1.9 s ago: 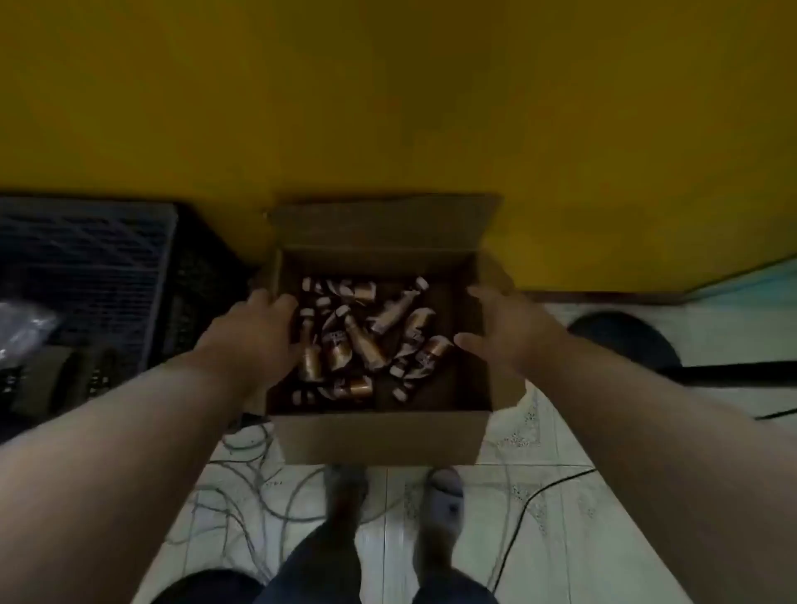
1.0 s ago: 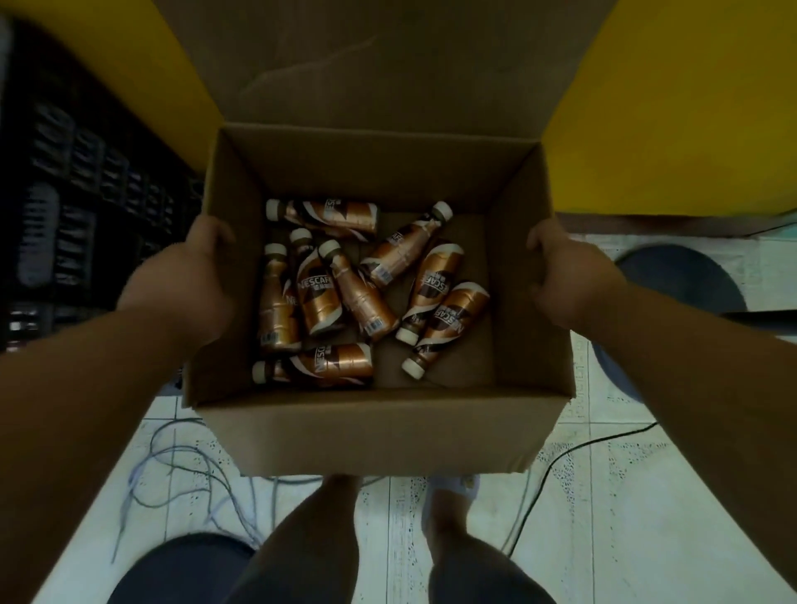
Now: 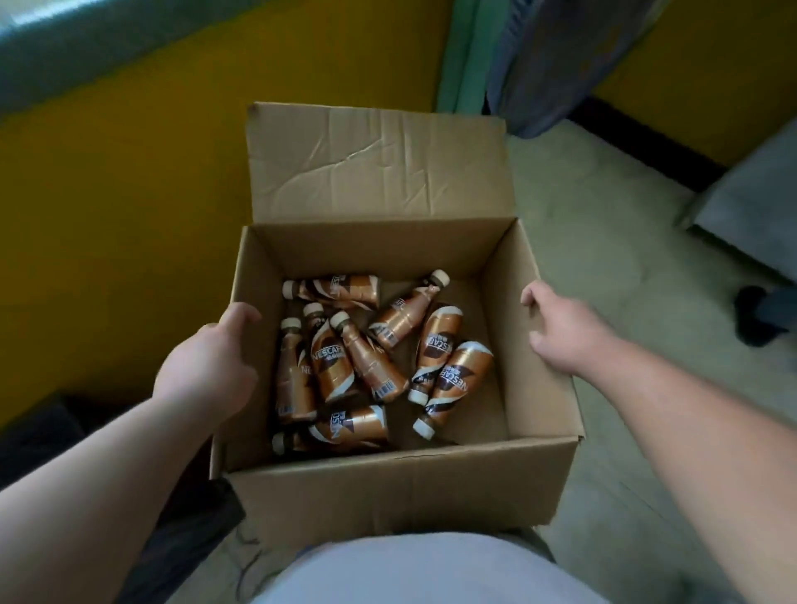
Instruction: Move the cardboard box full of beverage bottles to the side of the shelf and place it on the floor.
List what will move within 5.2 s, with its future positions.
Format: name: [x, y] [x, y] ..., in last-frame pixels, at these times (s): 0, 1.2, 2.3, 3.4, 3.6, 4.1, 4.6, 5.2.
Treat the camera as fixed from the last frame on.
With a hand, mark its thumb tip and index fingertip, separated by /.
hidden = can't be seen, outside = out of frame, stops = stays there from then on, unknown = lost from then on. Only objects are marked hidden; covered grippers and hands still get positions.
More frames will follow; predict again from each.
open cardboard box: [392, 349] outside outside outside outside outside outside outside
left hand: [235, 369]/[254, 310] outside outside unknown
right hand: [531, 337]/[525, 307] outside outside unknown

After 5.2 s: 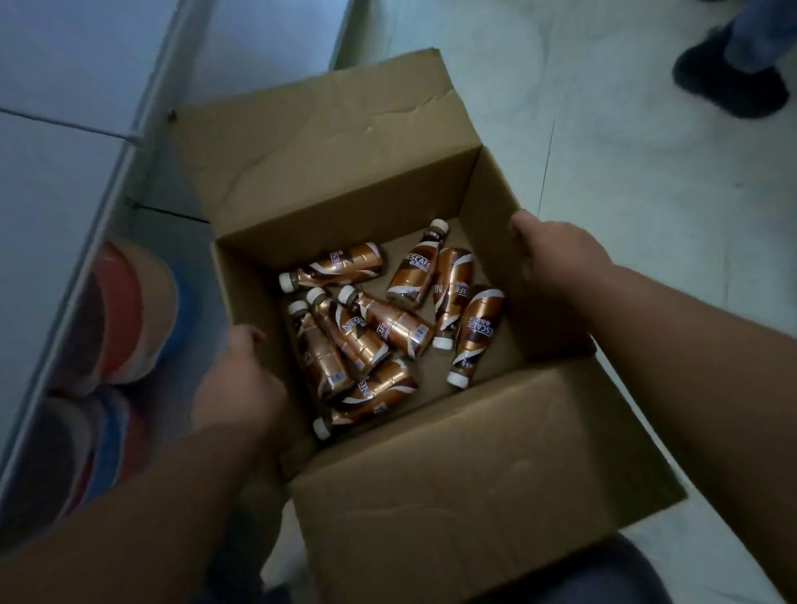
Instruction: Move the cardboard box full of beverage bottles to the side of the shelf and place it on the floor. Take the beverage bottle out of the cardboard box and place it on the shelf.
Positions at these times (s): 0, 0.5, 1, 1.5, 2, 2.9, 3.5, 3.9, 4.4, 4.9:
open cardboard box: [398, 324] [398, 338] stops
brown Nescafe bottle: [336, 266] [336, 266] [336, 266] [368, 295] [380, 308] outside outside hidden hidden hidden
brown Nescafe bottle: [417, 266] [417, 266] [417, 266] [419, 316] [418, 320] outside outside outside hidden hidden
left hand: [263, 372]/[259, 332] [319, 363]/[316, 335] [355, 326]/[351, 304] [350, 307]/[343, 288] [368, 312]/[366, 290] outside outside unknown
right hand: [527, 261]/[515, 220] [492, 323]/[488, 297] [384, 328]/[389, 314] [425, 289]/[435, 280] [422, 294]/[436, 273] outside outside outside unknown

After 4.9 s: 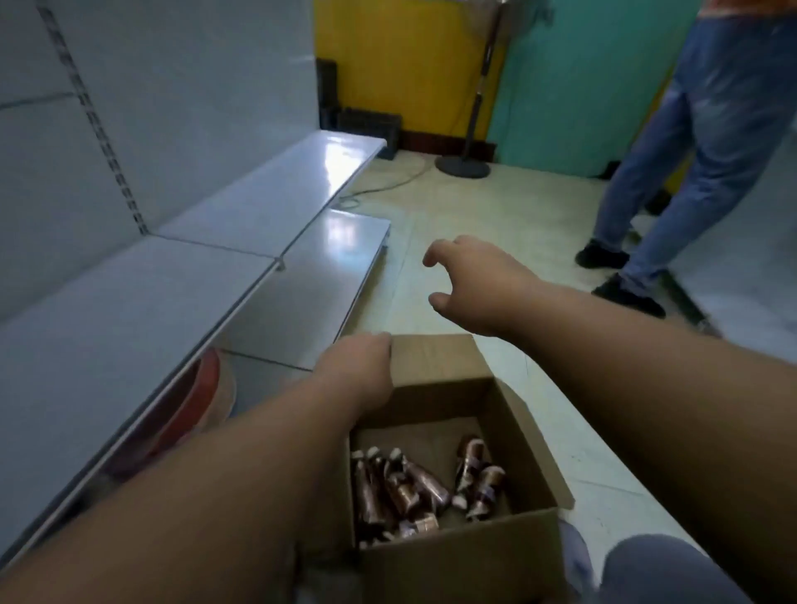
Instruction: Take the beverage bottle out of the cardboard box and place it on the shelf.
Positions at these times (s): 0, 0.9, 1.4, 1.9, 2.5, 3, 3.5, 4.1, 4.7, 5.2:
brown Nescafe bottle: [400, 489] [401, 489] [411, 447] [155, 238] outside outside outside stops
brown Nescafe bottle: [426, 483] [428, 496] [445, 437] [278, 250] outside outside stops
brown Nescafe bottle: [367, 494] [367, 494] [367, 494] [367, 494] [367, 494] [367, 494] [367, 494] hidden hidden [379, 443]
brown Nescafe bottle: [408, 528] [408, 528] [408, 528] [408, 528] [408, 528] [408, 528] [408, 528] [408, 528] [408, 528] [393, 531]
left hand: [385, 377]/[391, 358] [383, 463]/[380, 444] [405, 450]/[395, 428] [125, 213]/[117, 198] outside outside [266, 343]/[265, 301] [411, 472]/[417, 447] unknown
right hand: [428, 291]/[422, 253] [398, 462]/[383, 442] [447, 426]/[450, 412] [262, 211]/[272, 189] outside outside [322, 283]/[310, 252] [457, 420]/[451, 399] [406, 498]/[394, 483] [367, 541]/[369, 535]

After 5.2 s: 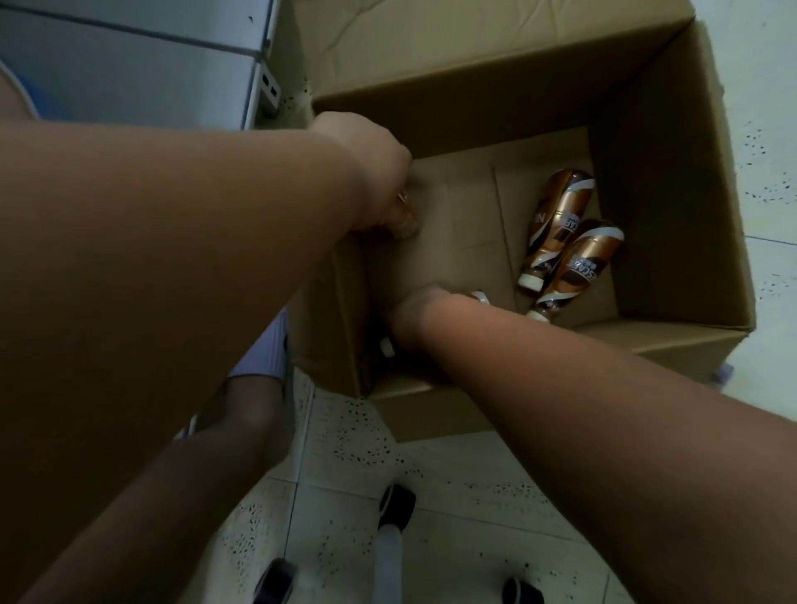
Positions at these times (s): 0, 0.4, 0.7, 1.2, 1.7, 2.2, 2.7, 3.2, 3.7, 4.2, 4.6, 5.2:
brown Nescafe bottle: [400, 217] [395, 225] [400, 241] [377, 214] hidden hidden hidden hidden hidden hidden hidden hidden
brown Nescafe bottle: [430, 326] [420, 336] [425, 344] [571, 192] hidden hidden hidden hidden hidden hidden hidden hidden
brown Nescafe bottle: [557, 225] [557, 225] [557, 225] [557, 225] [557, 225] [557, 225] [557, 225] [557, 225] [557, 225] [557, 225] [563, 218] [506, 226]
brown Nescafe bottle: [579, 265] [579, 265] [579, 265] [579, 265] [579, 265] [579, 265] [579, 265] [579, 265] [579, 265] [579, 265] [579, 265] [592, 249]
left hand: [412, 233]/[369, 175] [413, 248]/[374, 190] [404, 257]/[375, 206] [401, 299]/[331, 156] unknown
right hand: [391, 351]/[395, 333] [411, 339]/[402, 311] [406, 345]/[411, 333] [603, 112]/[590, 69] unknown

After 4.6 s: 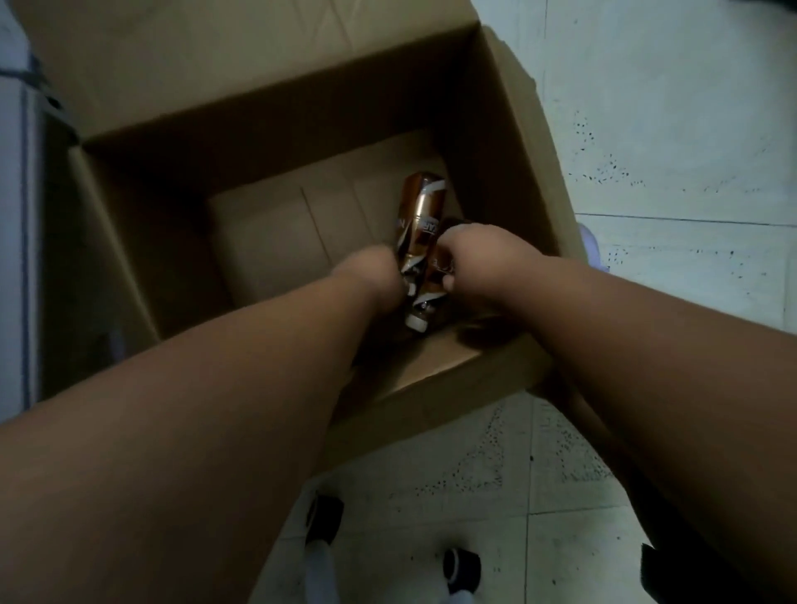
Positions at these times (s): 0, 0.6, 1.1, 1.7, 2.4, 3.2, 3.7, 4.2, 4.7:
brown Nescafe bottle: [420, 227] [367, 241] [351, 286] hidden hidden hidden hidden hidden hidden
brown Nescafe bottle: [431, 293] [452, 253] [412, 221] hidden hidden hidden hidden hidden hidden
left hand: [407, 280]/[399, 273] [328, 263]/[307, 241] [323, 281]/[355, 234] unknown
right hand: [444, 280]/[435, 257] [401, 328]/[402, 323] [438, 257]/[424, 222] unknown

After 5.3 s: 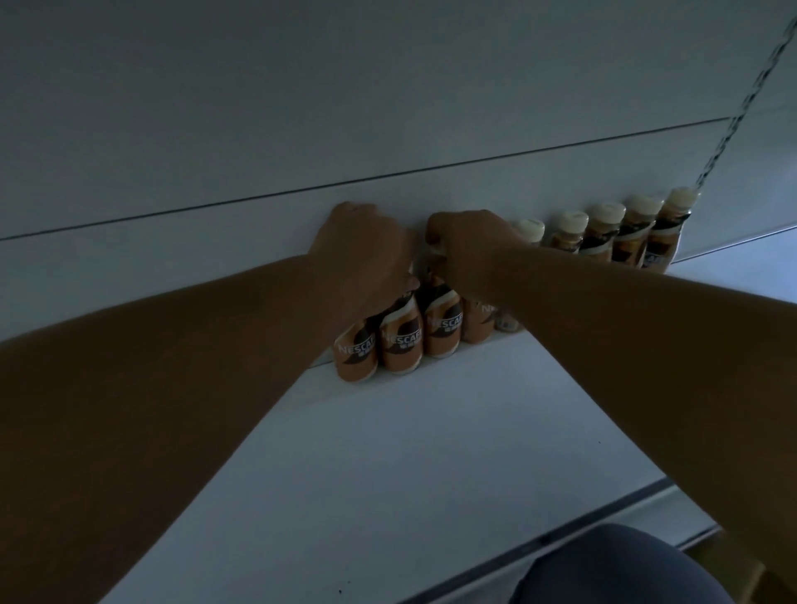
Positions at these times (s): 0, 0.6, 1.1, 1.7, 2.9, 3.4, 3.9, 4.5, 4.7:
brown Nescafe bottle: [478, 320] [478, 320] [478, 320] [478, 320] [478, 302] [478, 303] [479, 303] [484, 317] [484, 317]
brown Nescafe bottle: [521, 268] [521, 268] [521, 268] [521, 268] [540, 282] [535, 285] [525, 287] [522, 299] [522, 299]
left hand: [420, 274]/[401, 256] [415, 270]/[388, 255] [415, 268]/[396, 252] [454, 248]/[450, 220] [496, 232]/[494, 223] [496, 232]/[500, 220] [497, 227]/[498, 215] [586, 211]/[583, 195] [593, 227]/[601, 203]
right hand: [434, 251]/[430, 239] [438, 254]/[433, 238] [434, 249]/[430, 234] [501, 226]/[500, 206] [508, 235]/[523, 212] [516, 235]/[523, 218] [513, 228]/[518, 217] [649, 215]/[655, 207] [667, 235]/[667, 235]

